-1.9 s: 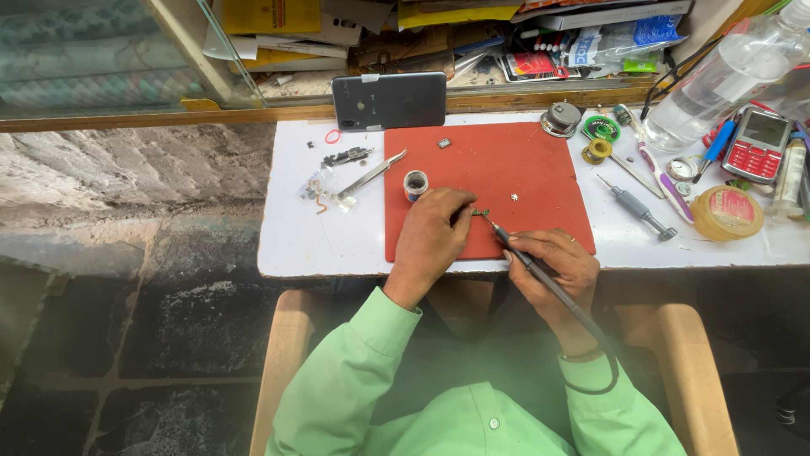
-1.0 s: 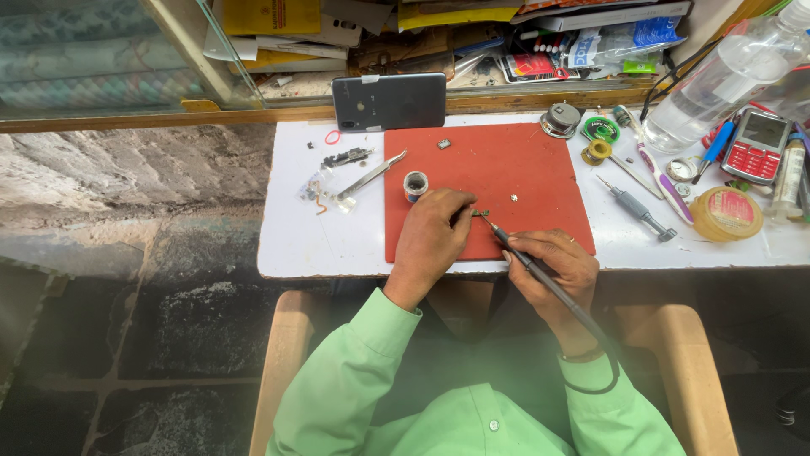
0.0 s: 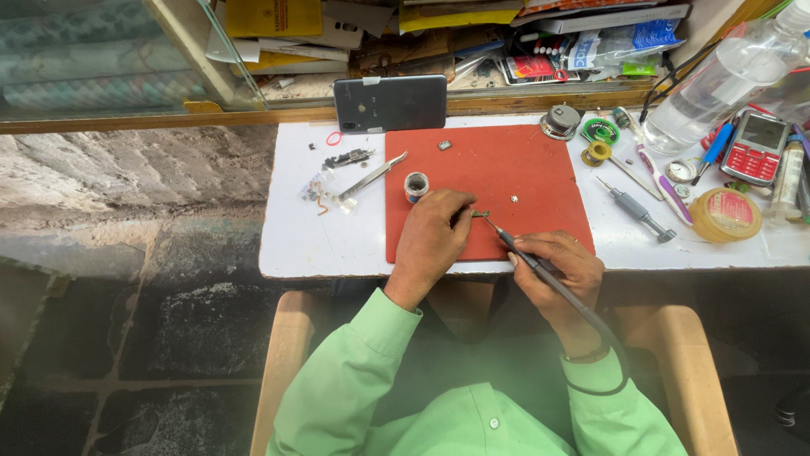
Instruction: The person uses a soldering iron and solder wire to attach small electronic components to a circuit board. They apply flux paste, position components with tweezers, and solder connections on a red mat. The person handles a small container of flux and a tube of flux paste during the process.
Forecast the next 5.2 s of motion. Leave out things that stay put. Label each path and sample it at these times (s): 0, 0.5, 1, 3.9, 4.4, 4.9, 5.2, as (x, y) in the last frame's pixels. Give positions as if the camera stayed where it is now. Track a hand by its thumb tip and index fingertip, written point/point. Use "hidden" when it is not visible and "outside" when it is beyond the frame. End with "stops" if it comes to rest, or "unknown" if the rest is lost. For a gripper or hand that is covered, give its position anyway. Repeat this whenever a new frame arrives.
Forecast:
black soldering iron: (548, 279) (545, 279) (546, 278) hidden hidden hidden (598, 223)
small green circuit board: (480, 214) (479, 215) (480, 215) (294, 269) (277, 294) (435, 213) (478, 208)
left hand: (470, 209)/(471, 201) (470, 210)/(471, 201) (470, 208)/(472, 201) (289, 274)/(283, 268) (274, 299)/(267, 290) (426, 210)/(426, 197) (470, 212)/(471, 197)

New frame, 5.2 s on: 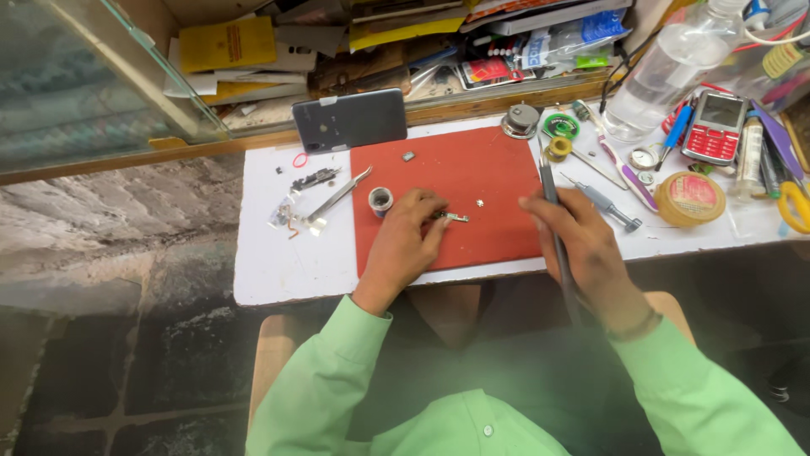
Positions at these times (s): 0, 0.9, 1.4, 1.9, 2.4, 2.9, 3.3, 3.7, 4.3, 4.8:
black soldering iron: (556, 225) (533, 196) (545, 188) stops
small green circuit board: (452, 217) (467, 212) (467, 212) (467, 212) (467, 212) (466, 201) (464, 187) (464, 185) (465, 190) (465, 192)
small open flux jar: (380, 200) (380, 200) (363, 190) (361, 197) (353, 200) stops
tiny silver connector: (480, 203) (480, 203) (499, 201) (497, 200) (495, 199) (499, 199) (490, 191) (485, 189) (478, 196) (475, 196)
left hand: (445, 220)/(445, 207) (437, 203)/(428, 182) (378, 189)/(358, 166) (372, 205)/(365, 183) (421, 211)/(413, 188) (461, 205)/(458, 200) (454, 180)/(458, 171) stops
right hand: (546, 226)/(529, 201) (544, 209)/(535, 170) (501, 203)/(500, 194) (501, 203)/(502, 198) (498, 202)/(500, 195) (500, 206)/(503, 189) (498, 198)/(495, 183) (499, 195)/(492, 180) (489, 196)/(487, 185) (482, 199)/(484, 181)

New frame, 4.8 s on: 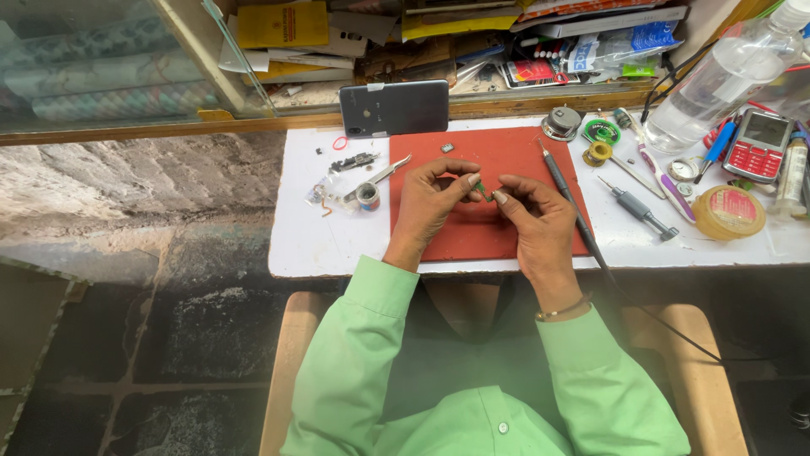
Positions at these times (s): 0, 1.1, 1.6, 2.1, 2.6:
left hand: (474, 178)/(477, 169) (477, 182)/(480, 174) (473, 178)/(473, 172) (460, 186)/(458, 187) (462, 194)/(459, 196)

